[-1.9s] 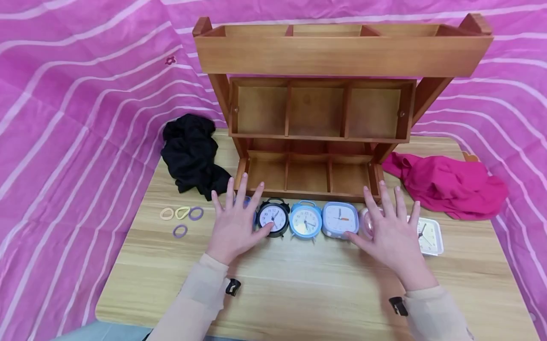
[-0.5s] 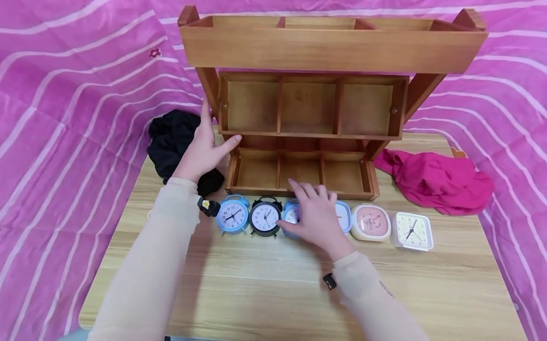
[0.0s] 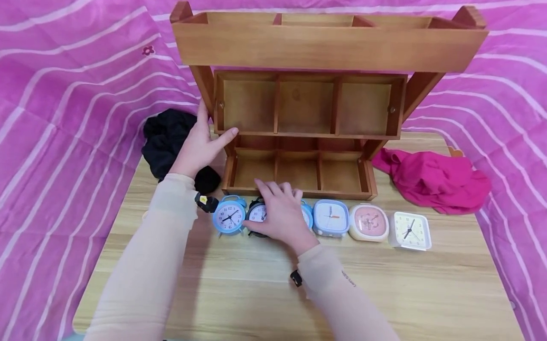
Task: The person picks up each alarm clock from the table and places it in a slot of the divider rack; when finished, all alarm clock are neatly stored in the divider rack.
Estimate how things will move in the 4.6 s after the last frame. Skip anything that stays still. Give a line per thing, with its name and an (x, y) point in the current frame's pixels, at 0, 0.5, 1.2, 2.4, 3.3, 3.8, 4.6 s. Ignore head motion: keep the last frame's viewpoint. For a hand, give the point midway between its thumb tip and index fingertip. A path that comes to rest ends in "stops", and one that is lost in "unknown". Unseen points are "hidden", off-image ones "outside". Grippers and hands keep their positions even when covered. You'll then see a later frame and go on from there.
round blue twin-bell alarm clock: (229, 217) (229, 217) (229, 216) (224, 211) (245, 179) (251, 170) (254, 171)
right hand: (245, 202) (227, 212) (224, 217) (220, 212) (240, 179) (246, 170) (249, 170)

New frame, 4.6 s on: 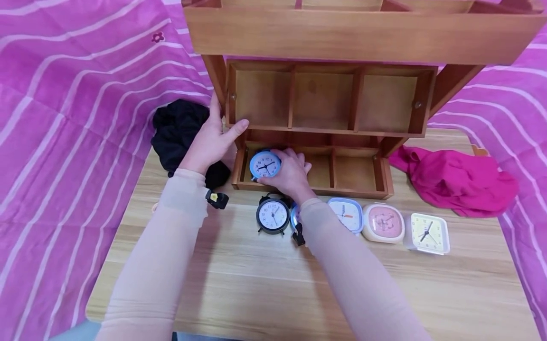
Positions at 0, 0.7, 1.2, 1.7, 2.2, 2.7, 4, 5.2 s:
round black twin-bell alarm clock: (273, 215) (273, 215) (273, 215) (273, 215) (273, 215) (271, 215) (270, 216) (289, 193)
right hand: (260, 165) (261, 166) (262, 166) (259, 174) (264, 196) (263, 215) (262, 216) (280, 193)

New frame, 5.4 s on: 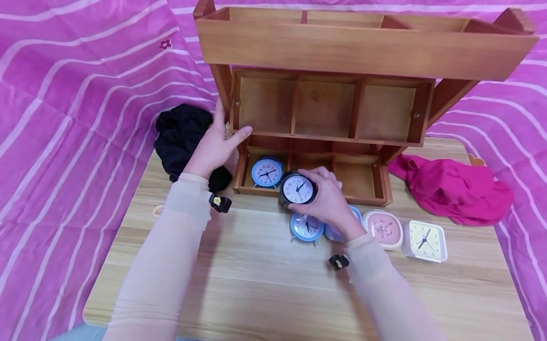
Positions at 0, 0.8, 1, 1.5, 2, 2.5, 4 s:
round black twin-bell alarm clock: (297, 189) (312, 171) (312, 173) stops
right hand: (290, 189) (306, 171) (305, 173) (306, 174) (306, 174) (308, 181) (295, 229)

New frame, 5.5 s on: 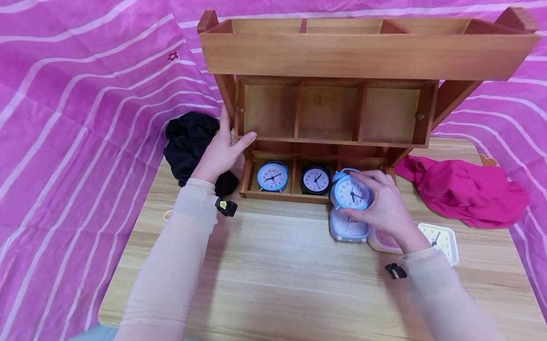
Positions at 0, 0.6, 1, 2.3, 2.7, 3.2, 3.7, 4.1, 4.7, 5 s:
round light blue twin-bell alarm clock: (351, 193) (363, 178) (363, 181) stops
square periwinkle alarm clock: (350, 224) (350, 224) (350, 224) (350, 224) (350, 224) (350, 223) (343, 231) (339, 235) (324, 216) (310, 170)
right hand: (344, 194) (357, 177) (357, 180) (356, 181) (354, 201) (346, 224) (342, 232) (337, 236) (323, 218) (310, 176)

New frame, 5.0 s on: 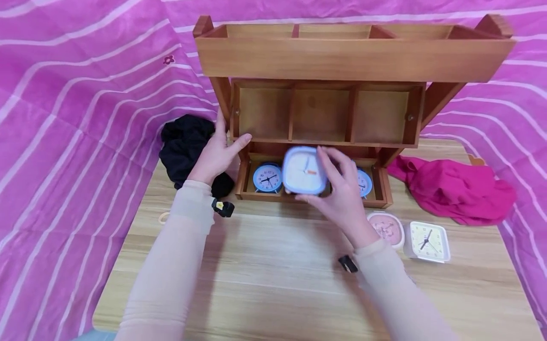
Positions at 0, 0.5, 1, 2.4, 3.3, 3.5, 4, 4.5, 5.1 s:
square periwinkle alarm clock: (304, 170) (270, 121) (262, 113) (266, 115) stops
pink and cream alarm clock: (384, 230) (384, 230) (384, 230) (384, 230) (384, 230) (380, 228) (381, 229) (387, 224) (378, 169)
right hand: (303, 176) (268, 123) (259, 113) (280, 159) (372, 220) (375, 223) (378, 228) (383, 222) (374, 166)

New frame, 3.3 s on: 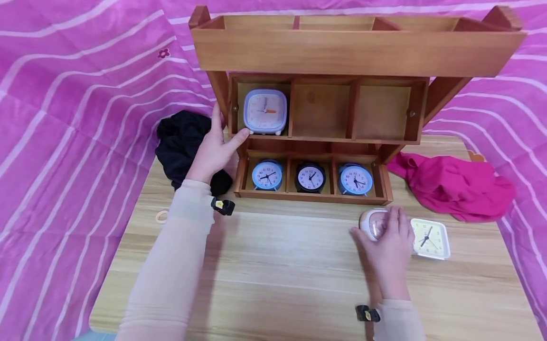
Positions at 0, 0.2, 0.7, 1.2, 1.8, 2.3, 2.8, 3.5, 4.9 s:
pink and cream alarm clock: (380, 226) (381, 226) (382, 227) (388, 222) (382, 167) (337, 115) (323, 110) (319, 113) (319, 113)
right hand: (372, 218) (376, 221) (378, 225) (384, 220) (376, 164) (330, 111) (316, 104) (315, 106) (425, 223)

